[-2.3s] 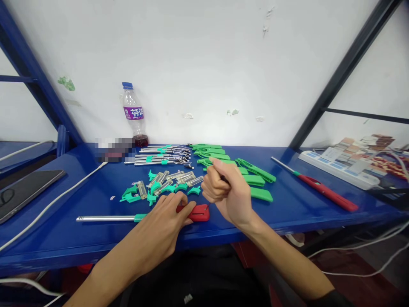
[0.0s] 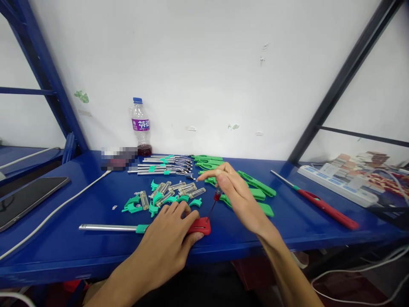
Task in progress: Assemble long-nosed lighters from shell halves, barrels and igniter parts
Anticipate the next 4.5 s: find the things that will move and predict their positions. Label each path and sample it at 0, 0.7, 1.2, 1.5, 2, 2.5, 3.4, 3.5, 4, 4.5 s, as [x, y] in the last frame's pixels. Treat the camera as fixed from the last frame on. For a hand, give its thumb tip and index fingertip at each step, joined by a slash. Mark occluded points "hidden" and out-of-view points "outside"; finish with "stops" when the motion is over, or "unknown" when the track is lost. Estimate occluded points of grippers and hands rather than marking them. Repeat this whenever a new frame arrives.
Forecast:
small red and purple screwdriver: [217, 196] [216, 194] [217, 200] [219, 202] [222, 202] [225, 204] [224, 203] [225, 203] [225, 205] [223, 200]
right hand: [218, 170]/[199, 180] [213, 186]/[211, 179] [212, 193]/[216, 190] [218, 192]/[214, 194] [219, 192]/[219, 191] [220, 195]/[217, 194] [222, 196]/[214, 194] [221, 195]/[215, 194] [222, 193]/[211, 192] [223, 193]/[210, 190]

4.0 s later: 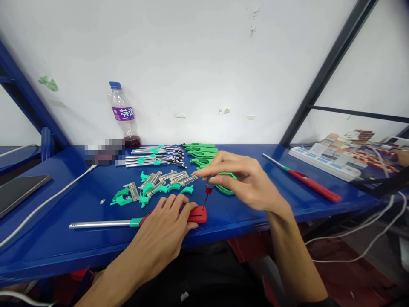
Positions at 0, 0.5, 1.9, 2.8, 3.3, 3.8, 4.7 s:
right hand: [207, 178]/[194, 177] [207, 178]/[193, 176] [208, 179]/[201, 176] [210, 174]/[196, 176] [203, 182]/[206, 175] [208, 176]/[197, 174] [201, 182]/[200, 180]

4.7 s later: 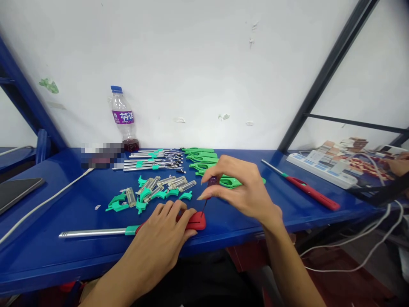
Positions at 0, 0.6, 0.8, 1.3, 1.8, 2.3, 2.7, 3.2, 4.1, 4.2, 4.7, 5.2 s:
red long-nosed lighter: [139, 229] [138, 229] [138, 229] [138, 229] [138, 229] [139, 229] [137, 229] [138, 229] [135, 230] [126, 226] [148, 217] [164, 237]
small red and purple screwdriver: [210, 189] [206, 195] [207, 194] [205, 194] [211, 197] [213, 195] [212, 194] [233, 177] [203, 204] [202, 201] stops
left hand: [192, 226]/[193, 215] [192, 227]/[195, 213] [193, 226]/[194, 214] [191, 225]/[194, 214] [191, 224]/[195, 213] [188, 225]/[193, 216] [190, 225]/[195, 213] [191, 225]/[195, 212] [186, 224]/[194, 210] [177, 223]/[192, 211] [179, 249]/[193, 249] [150, 196]/[154, 197]
right hand: [200, 189]/[200, 187] [209, 182]/[190, 181] [206, 184]/[195, 186] [208, 182]/[187, 173] [214, 184]/[191, 190] [209, 180]/[195, 184] [214, 183]/[197, 172] [230, 172]/[224, 176] [211, 218]/[205, 203] [219, 218]/[209, 205] [194, 282]/[180, 225] outside/[183, 219]

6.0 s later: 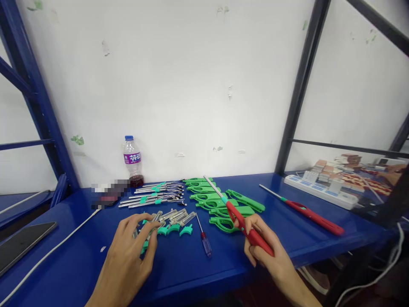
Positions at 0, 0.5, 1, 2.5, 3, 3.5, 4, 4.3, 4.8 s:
red long-nosed lighter: [233, 211] [284, 204] [279, 211] stops
green lighter shell half: [245, 202] [245, 202] [245, 202] [220, 244] [188, 259] [210, 270] stops
green lighter shell half: [247, 199] [247, 199] [247, 199] [221, 237] [188, 249] [254, 194] [251, 205] stops
left hand: [157, 229]/[164, 225] [161, 233]/[166, 228] [162, 234]/[168, 231] [147, 231]/[151, 228] [147, 231]/[153, 232] [193, 284]/[199, 255] [170, 236]/[176, 236] [163, 202]/[162, 194] [162, 204]/[162, 194]
right hand: [248, 248]/[248, 237] [292, 221]/[284, 209] [257, 222]/[254, 216] [245, 252]/[244, 237] [212, 257]/[207, 244] [261, 204]/[264, 200] [265, 207]/[264, 206] stops

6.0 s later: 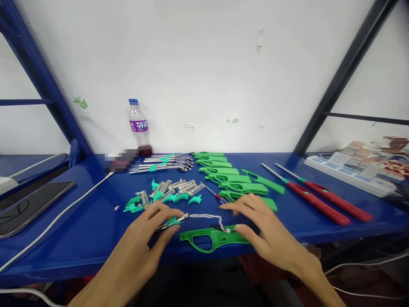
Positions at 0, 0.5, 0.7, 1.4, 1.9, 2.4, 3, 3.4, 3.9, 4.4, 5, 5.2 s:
green lighter shell half: [216, 238] [216, 236] [215, 233] [214, 234] [213, 234] [216, 233] [216, 230] [215, 229] [216, 229] [215, 227] [218, 229] [218, 229]
metal barrel with teal collar and wires: [170, 223] [174, 228] [175, 228] [173, 234] [168, 234] [169, 232] [170, 225] [170, 225] [171, 225] [172, 222] [171, 223] [169, 225]
teal plastic trigger: [195, 200] [195, 200] [195, 200] [195, 200] [195, 200] [195, 200] [195, 200] [195, 200] [197, 200] [195, 210] [210, 228] [209, 229]
left hand: [177, 225]/[183, 216] [173, 226]/[188, 221] [175, 227]/[188, 222] [169, 234]/[189, 229] [166, 234]/[184, 232] [153, 240]/[184, 228] [175, 224]/[185, 221] [175, 225]/[183, 225] [191, 198]/[198, 192] [183, 206]/[194, 206] [192, 222]/[209, 221] [192, 223]/[210, 222]
right hand: [229, 225]/[220, 210] [224, 237]/[225, 232] [223, 239]/[226, 236] [224, 236]/[223, 235] [223, 237]/[224, 237] [224, 236]/[225, 239] [224, 234]/[221, 237] [223, 233]/[223, 238] [222, 232]/[223, 235] stops

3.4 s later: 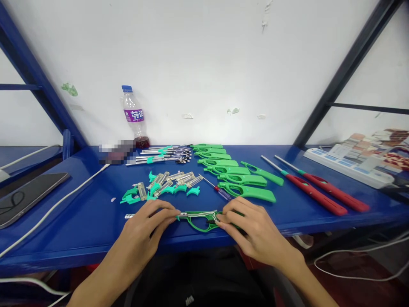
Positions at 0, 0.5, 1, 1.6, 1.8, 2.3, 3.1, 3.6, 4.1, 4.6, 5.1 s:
teal plastic trigger: [193, 191] [195, 191] [193, 201] [208, 218] stops
left hand: [173, 216]/[181, 216] [189, 190]/[197, 183] [180, 197]/[192, 198] [190, 213]/[207, 212] [191, 214]/[209, 213] [190, 213]/[209, 213] [187, 212]/[211, 212] [196, 216]/[214, 211] [205, 220]/[214, 216] [203, 222]/[212, 215] [204, 222]/[212, 208]
right hand: [221, 223]/[221, 228] [220, 223]/[221, 225] [221, 220]/[221, 222] [220, 222]/[221, 223] [220, 221]/[222, 222] [220, 221]/[220, 222] [221, 220]/[219, 221] [222, 220]/[220, 222] [222, 225]/[220, 227] [222, 225]/[220, 223] [224, 217]/[215, 214]

